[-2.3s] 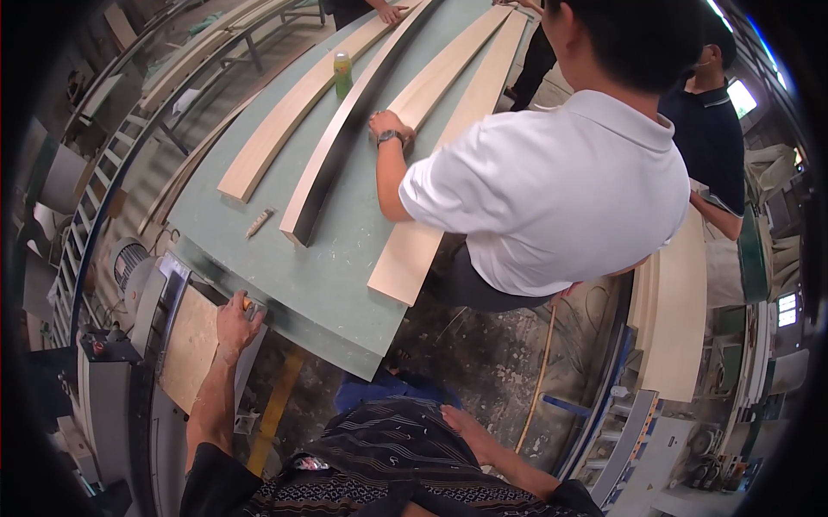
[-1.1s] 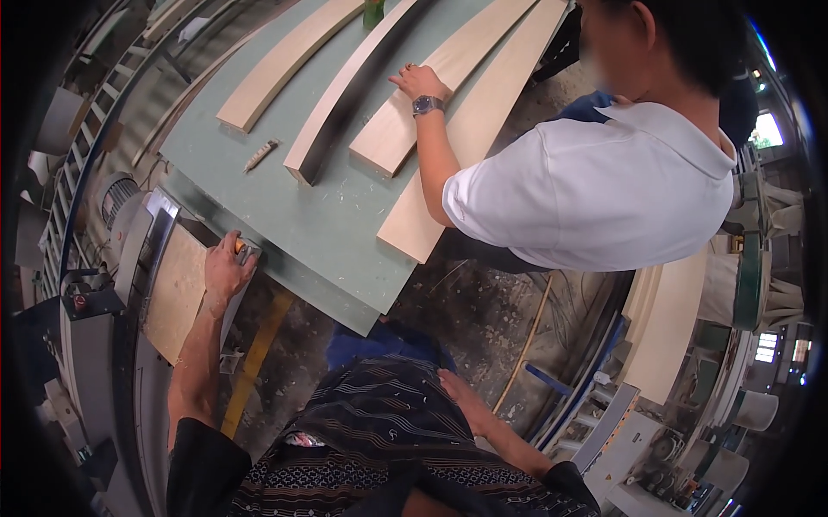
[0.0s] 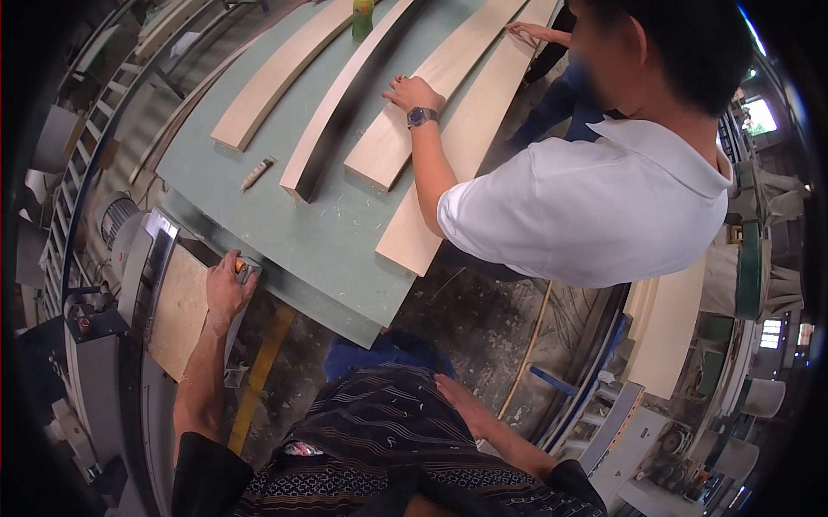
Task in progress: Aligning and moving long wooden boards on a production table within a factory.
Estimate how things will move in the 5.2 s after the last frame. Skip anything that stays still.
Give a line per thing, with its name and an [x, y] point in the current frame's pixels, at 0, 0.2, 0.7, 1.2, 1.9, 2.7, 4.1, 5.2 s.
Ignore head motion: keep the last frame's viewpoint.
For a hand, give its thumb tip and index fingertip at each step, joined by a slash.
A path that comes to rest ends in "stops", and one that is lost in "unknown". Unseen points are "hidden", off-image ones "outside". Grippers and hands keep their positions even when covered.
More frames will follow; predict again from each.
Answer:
left hand: [252, 276]/[238, 251] [252, 276]/[238, 251] [257, 279]/[242, 254] [258, 280]/[244, 256] [257, 280]/[244, 254] [259, 275]/[247, 250] [331, 244]/[329, 241] [330, 243]/[328, 240]
right hand: [439, 418]/[437, 382] [438, 425]/[436, 382] [418, 418]/[416, 378] [387, 418]/[393, 377] [391, 408]/[390, 376] [355, 291]/[360, 289] [355, 272]/[362, 280] [359, 282]/[362, 288]

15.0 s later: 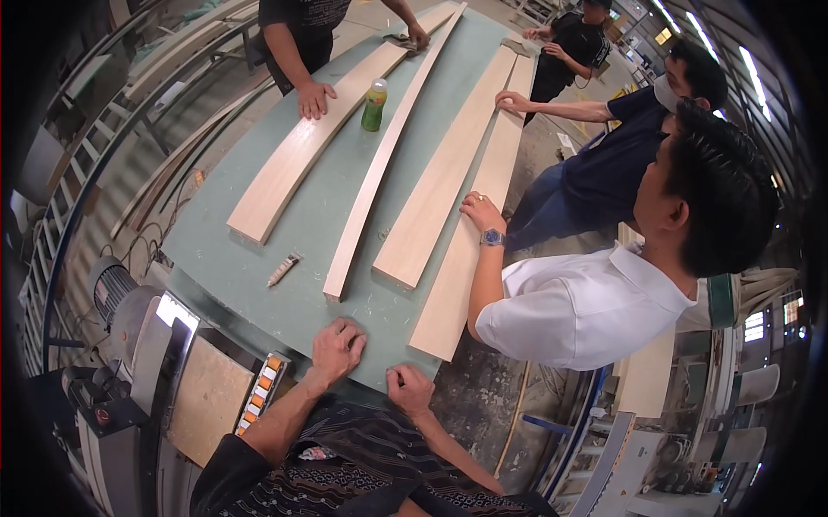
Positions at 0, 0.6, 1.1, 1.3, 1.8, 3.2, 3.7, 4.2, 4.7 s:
left hand: [363, 338]/[361, 336] [363, 338]/[355, 337] [361, 336]/[355, 334] [356, 347]/[351, 343] [289, 360]/[285, 352] [291, 350]/[287, 348] stops
right hand: [392, 369]/[396, 373] [392, 370]/[395, 373] [396, 369]/[396, 373] [396, 368]/[397, 372] [394, 369]/[396, 374] [392, 369]/[396, 373] [426, 329]/[430, 318] [420, 288]/[435, 266] [409, 286]/[421, 266]

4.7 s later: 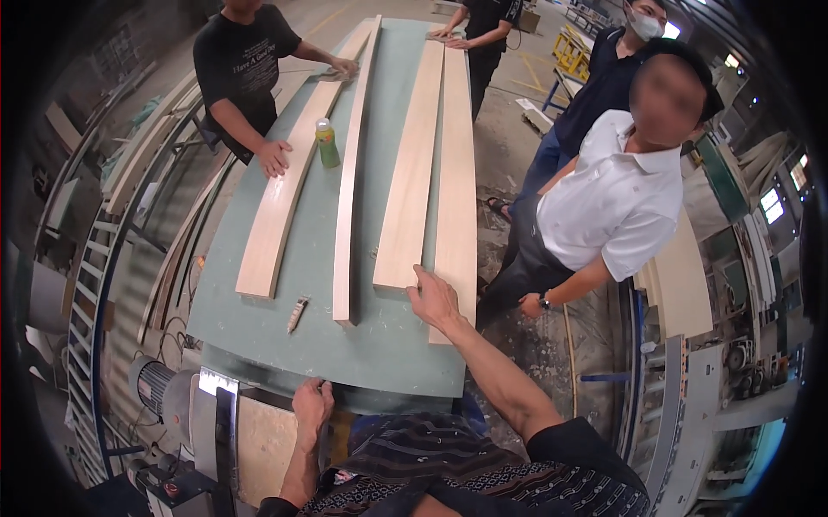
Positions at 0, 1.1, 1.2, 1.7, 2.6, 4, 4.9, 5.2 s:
long pale wooden board: [414, 153] [414, 153] [414, 153] [414, 153] [410, 181] [397, 284] [397, 311] [395, 315]
left hand: [327, 383]/[323, 386] [328, 383]/[324, 386] [327, 383]/[323, 385] [328, 384]/[324, 386] [415, 287]/[378, 252] [400, 421]/[344, 393] [405, 491]/[361, 452] [407, 490]/[361, 451]
right hand: [412, 290]/[418, 269] [414, 290]/[420, 262] [405, 292]/[410, 268] [438, 296]/[443, 281] [455, 337]/[458, 326] [454, 334]/[454, 328] [408, 294]/[412, 299] [409, 302]/[413, 301]

